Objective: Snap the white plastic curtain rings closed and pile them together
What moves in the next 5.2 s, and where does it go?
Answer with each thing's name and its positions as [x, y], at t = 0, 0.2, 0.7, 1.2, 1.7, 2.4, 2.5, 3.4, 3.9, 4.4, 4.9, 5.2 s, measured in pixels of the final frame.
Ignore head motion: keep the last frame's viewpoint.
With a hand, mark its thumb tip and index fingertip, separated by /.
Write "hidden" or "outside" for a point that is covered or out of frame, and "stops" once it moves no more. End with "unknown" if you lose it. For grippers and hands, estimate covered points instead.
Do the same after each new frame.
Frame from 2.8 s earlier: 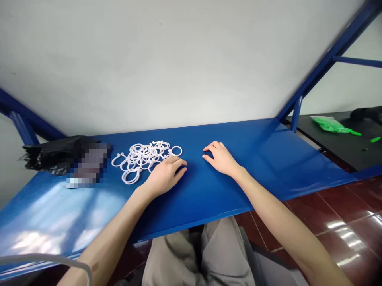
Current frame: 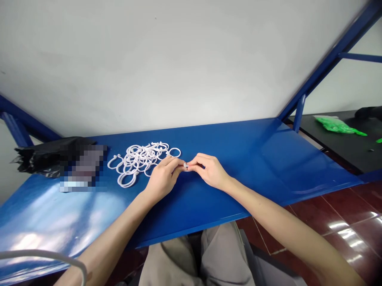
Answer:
white plastic curtain ring: [186, 168] [198, 160] [235, 145] stops
white plastic curtain ring: [174, 153] [174, 153] [185, 156] [190, 165] [188, 169] [233, 141] [233, 142] [228, 141] stops
white plastic curtain ring: hidden hidden hidden [163, 156] [163, 156] [165, 158] [168, 161] [189, 164] [187, 169] [233, 143] [230, 145] [228, 147]
white plastic curtain ring: hidden hidden hidden hidden hidden hidden hidden [166, 159] [166, 159] [168, 162] [182, 158] [188, 161]
left hand: [183, 165]/[185, 167] [180, 161]/[179, 154] [180, 162]/[185, 161] [185, 164]/[183, 162] [185, 164]/[186, 166] [161, 152]/[161, 150] [164, 151]/[164, 150] [184, 160]/[185, 161] [182, 166]/[185, 169] [173, 163]/[169, 159] [180, 163]/[181, 164] [189, 170]/[189, 172]
right hand: [187, 165]/[187, 169] [196, 154]/[194, 156] [235, 138]/[236, 135] [191, 162]/[191, 160] [189, 167]/[189, 171] [236, 139]/[234, 137] [236, 140]/[236, 137] [192, 161]/[190, 159] [190, 169]/[185, 170] [233, 138]/[229, 135] [217, 140]/[215, 142] [189, 163]/[189, 162]

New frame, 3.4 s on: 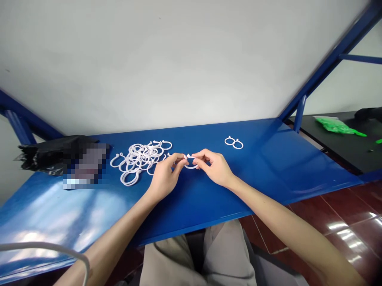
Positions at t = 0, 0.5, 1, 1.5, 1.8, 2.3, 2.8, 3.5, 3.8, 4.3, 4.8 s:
white plastic curtain ring: [191, 163] [189, 168] [233, 142] [231, 145] stops
white plastic curtain ring: [167, 158] [167, 158] [170, 161] [184, 157] [190, 160] [189, 167] [191, 171] [189, 173] [189, 167] [187, 167] [229, 136]
left hand: [186, 159]/[186, 160] [184, 165]/[187, 168] [175, 162]/[171, 159] [182, 162]/[182, 163] [191, 169]/[191, 171] [188, 163]/[188, 168] [186, 168]/[190, 172] [190, 169]/[186, 180] [189, 164]/[187, 169] [180, 164]/[184, 165] [173, 155]/[171, 144]
right hand: [194, 160]/[192, 158] [192, 168]/[187, 169] [234, 138]/[229, 135] [219, 140]/[216, 142] [190, 163]/[190, 162] [191, 165]/[189, 168] [194, 169]/[191, 170] [190, 170]/[189, 171] [191, 165]/[186, 165] [190, 169]/[187, 171] [232, 134]/[228, 132]

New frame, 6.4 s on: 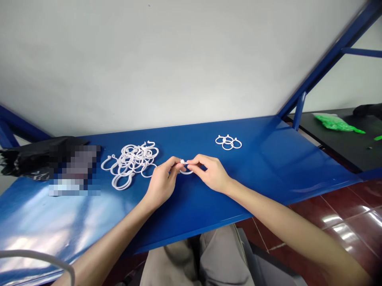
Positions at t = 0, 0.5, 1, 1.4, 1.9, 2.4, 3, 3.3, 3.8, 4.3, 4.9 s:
white plastic curtain ring: [186, 168] [195, 159] [229, 138] [228, 138] [226, 138] [226, 138] hidden hidden hidden hidden hidden
white plastic curtain ring: [149, 145] [149, 145] [150, 146] [177, 152] [187, 159] [188, 168] [218, 141] [230, 136] hidden hidden hidden
white plastic curtain ring: hidden hidden hidden hidden hidden hidden hidden [149, 154] [154, 146] [185, 158] [186, 170]
left hand: [183, 162]/[184, 168] [174, 156]/[175, 154] [151, 149]/[151, 150] [176, 162]/[178, 161] [185, 166]/[184, 165] [184, 165]/[184, 169] [158, 155]/[158, 149] [146, 155]/[148, 152] [159, 152]/[161, 148] [189, 173]/[193, 171] [183, 164]/[182, 167]
right hand: [189, 166]/[189, 168] [198, 153]/[195, 155] [231, 135]/[228, 136] [218, 137]/[216, 139] [193, 161]/[191, 157] [191, 167]/[187, 170] [219, 136]/[217, 138] [234, 133]/[232, 134] [234, 130]/[231, 130] [191, 160]/[189, 157] [189, 167]/[186, 169]

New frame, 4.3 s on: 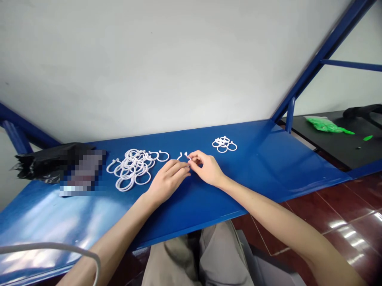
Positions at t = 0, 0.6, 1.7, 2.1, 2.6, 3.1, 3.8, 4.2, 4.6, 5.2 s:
white plastic curtain ring: [183, 160] [184, 170] [236, 142] [232, 144] [232, 144] [232, 144] hidden hidden hidden hidden
white plastic curtain ring: [163, 156] [163, 156] [170, 159] [183, 160] [185, 166] [185, 171] [235, 146] [230, 152] stops
white plastic curtain ring: [153, 156] [153, 156] [153, 156] [153, 156] [153, 156] [153, 156] [157, 157] [162, 154] [184, 163] [185, 170]
left hand: [188, 174]/[191, 172] [182, 166]/[181, 169] [170, 161]/[171, 163] [182, 168]/[185, 167] [181, 163]/[181, 163] [182, 167]/[185, 169] [159, 159]/[160, 160] [165, 158]/[164, 159] [188, 173]/[189, 174] [181, 167]/[183, 172]
right hand: [189, 162]/[187, 159] [188, 168]/[184, 171] [239, 137]/[239, 136] [189, 162]/[188, 159] [189, 166]/[186, 163] [187, 171]/[184, 173] [235, 143]/[232, 142] [230, 139]/[228, 139] [187, 164]/[186, 162] [186, 170]/[186, 173]

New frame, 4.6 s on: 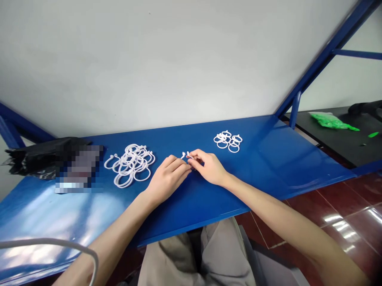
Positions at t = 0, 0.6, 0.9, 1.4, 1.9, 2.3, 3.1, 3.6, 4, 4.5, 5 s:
white plastic curtain ring: [186, 159] [186, 166] [187, 168] [189, 163] [234, 139] [233, 139] hidden hidden hidden hidden hidden
white plastic curtain ring: hidden hidden hidden hidden hidden [149, 154] [184, 161] [187, 165] [201, 149] [234, 138] hidden
white plastic curtain ring: hidden hidden hidden hidden hidden hidden [145, 171] [145, 171] [145, 171] [145, 171] [156, 167]
left hand: [189, 169]/[190, 170] [182, 163]/[183, 168] [181, 165]/[186, 170] [182, 163]/[184, 161] [152, 157]/[152, 154] [153, 149]/[153, 143] [182, 160]/[182, 155] [182, 163]/[184, 159] [180, 160]/[181, 153] [148, 160]/[151, 156] [155, 160]/[157, 161]
right hand: [188, 160]/[187, 158] [187, 166]/[187, 169] [188, 168]/[186, 171] [190, 160]/[186, 162] [233, 137]/[231, 138] [233, 135]/[231, 137] [190, 161]/[192, 161] [188, 162]/[189, 166] [197, 150]/[196, 152] [235, 135]/[233, 136] [221, 136]/[218, 138]

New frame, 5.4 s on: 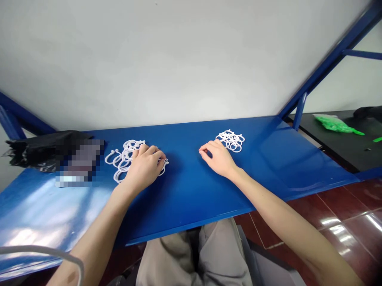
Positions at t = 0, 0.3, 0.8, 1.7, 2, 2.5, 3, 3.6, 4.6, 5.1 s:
white plastic curtain ring: [161, 165] [168, 151] [182, 154] [190, 158] [185, 158] [188, 162] [241, 133] [241, 138] [240, 134] hidden
white plastic curtain ring: [163, 167] [169, 158] [184, 160] [166, 158] [166, 158] [166, 158] [166, 158] [174, 161] [187, 164] [235, 134]
white plastic curtain ring: [153, 153] [153, 153] [153, 153] [153, 153] [153, 153] [153, 153] [153, 153] [153, 153] [153, 153] [162, 155]
left hand: [164, 158]/[164, 161] [164, 150]/[165, 150] [179, 152]/[178, 153] [188, 162]/[189, 164] [182, 157]/[183, 154] [182, 163]/[186, 155] [162, 156]/[161, 152] [168, 157]/[166, 161] [181, 163]/[184, 164] [167, 153]/[169, 146]
right hand: [201, 151]/[199, 154] [183, 170]/[183, 165] [182, 170]/[187, 162] [194, 158]/[188, 150] [190, 162]/[181, 156] [191, 166]/[180, 164] [245, 131]/[242, 130] [247, 132]/[246, 132] [191, 165]/[183, 162] [236, 133]/[233, 131]

